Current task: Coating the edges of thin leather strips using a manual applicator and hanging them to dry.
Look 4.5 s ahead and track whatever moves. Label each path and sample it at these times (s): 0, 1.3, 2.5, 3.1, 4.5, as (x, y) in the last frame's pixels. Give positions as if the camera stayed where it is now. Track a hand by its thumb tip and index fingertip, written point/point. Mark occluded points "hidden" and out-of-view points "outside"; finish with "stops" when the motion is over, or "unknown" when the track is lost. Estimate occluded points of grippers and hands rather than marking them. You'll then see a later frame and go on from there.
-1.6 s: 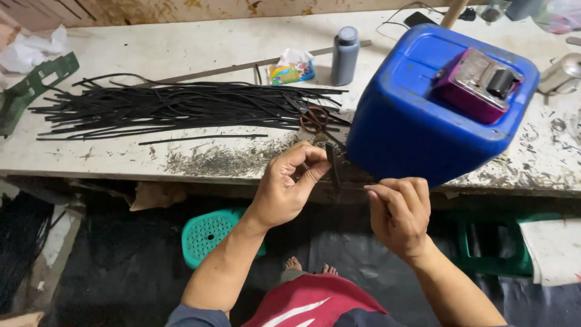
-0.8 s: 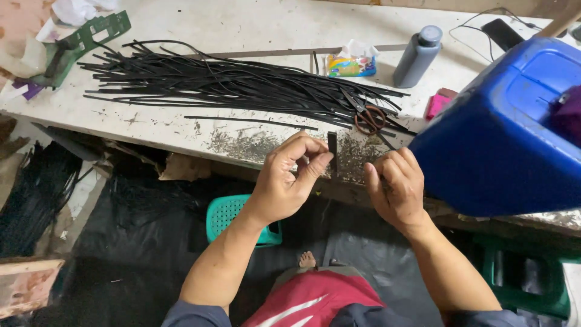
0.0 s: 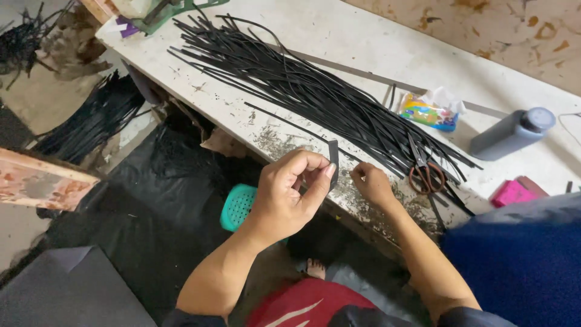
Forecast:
thin black leather strip: (335, 174) (294, 130) (283, 125) (272, 126) (266, 127)
left hand: (330, 169)/(329, 174) (267, 138)/(262, 153) (243, 131)/(239, 148) (225, 139)/(220, 156) (216, 148)/(214, 165)
right hand: (354, 173)/(355, 174) (294, 210)/(308, 203) (293, 203)/(304, 205) (286, 204)/(296, 203) (283, 205)/(292, 204)

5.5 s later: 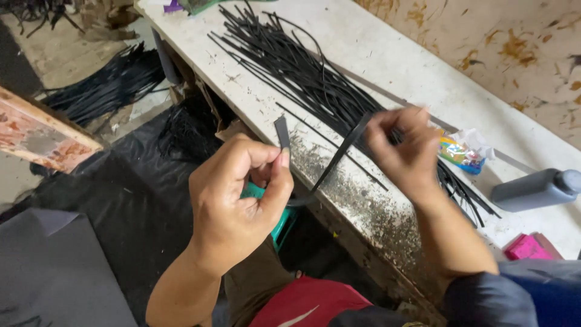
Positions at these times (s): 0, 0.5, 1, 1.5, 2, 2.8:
thin black leather strip: (334, 163) outside outside outside outside outside
left hand: (283, 155)/(276, 172) (269, 54)/(263, 70) outside/(261, 4) outside outside outside

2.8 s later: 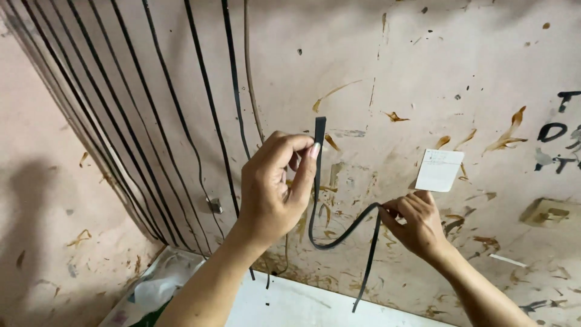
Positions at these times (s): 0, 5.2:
thin black leather strip: (350, 230) (262, 71)
left hand: (311, 151)/(318, 149) (277, 3)/(278, 23)
right hand: (381, 208)/(386, 207) outside

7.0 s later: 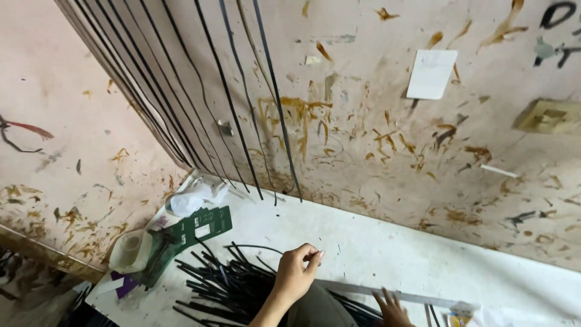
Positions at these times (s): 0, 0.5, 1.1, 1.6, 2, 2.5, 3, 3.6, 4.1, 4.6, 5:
left hand: (322, 252)/(319, 263) (339, 282)/(336, 285) outside outside outside outside outside outside outside outside outside
right hand: (376, 326)/(372, 290) outside/(383, 326) outside outside outside outside outside outside outside outside outside

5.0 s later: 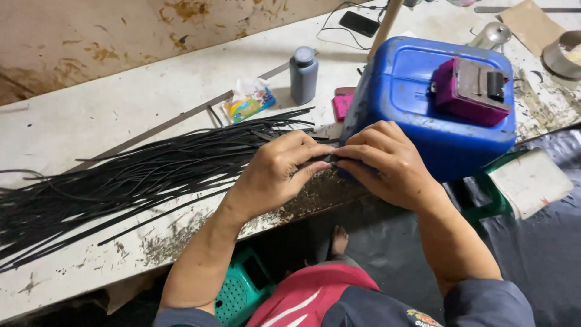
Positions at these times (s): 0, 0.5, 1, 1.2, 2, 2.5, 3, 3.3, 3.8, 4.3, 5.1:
thin black leather strip: (329, 157) (446, 91) (483, 74) (476, 74) (479, 79) (476, 80) (475, 81) (475, 82) (485, 84) stops
left hand: (329, 161)/(335, 151) (432, 87)/(432, 97) (466, 71)/(464, 75) (457, 75)/(455, 83) (470, 81)/(471, 81) (467, 80)/(466, 80) (464, 82)/(466, 80) (461, 84)/(462, 83) (465, 85)/(462, 91) (467, 86)/(464, 93) (464, 91)/(470, 92)
right hand: (338, 159)/(337, 152) (478, 84)/(472, 86) (502, 81)/(503, 71) (507, 70)/(505, 71) (490, 77)/(490, 78) (491, 79)/(489, 81) (487, 80)/(491, 83) (485, 81)/(491, 85) (499, 86)/(502, 87) (517, 91)/(515, 91) (499, 83)/(495, 85)

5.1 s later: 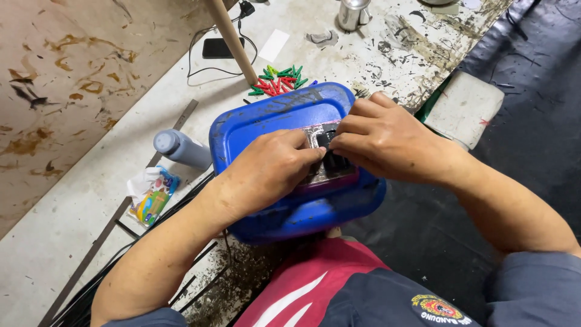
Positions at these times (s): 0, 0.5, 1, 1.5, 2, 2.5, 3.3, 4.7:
thin black leather strip: (328, 151) (338, 150) (340, 150) (336, 151) (345, 150) (332, 152) (345, 150) (332, 151)
right hand: (335, 150)/(335, 146) (366, 141)/(367, 140) (366, 149)/(357, 133) (346, 147)/(350, 144) (388, 137)/(391, 136) (336, 149)/(341, 150) (361, 157)/(361, 141) (336, 151)/(339, 150)

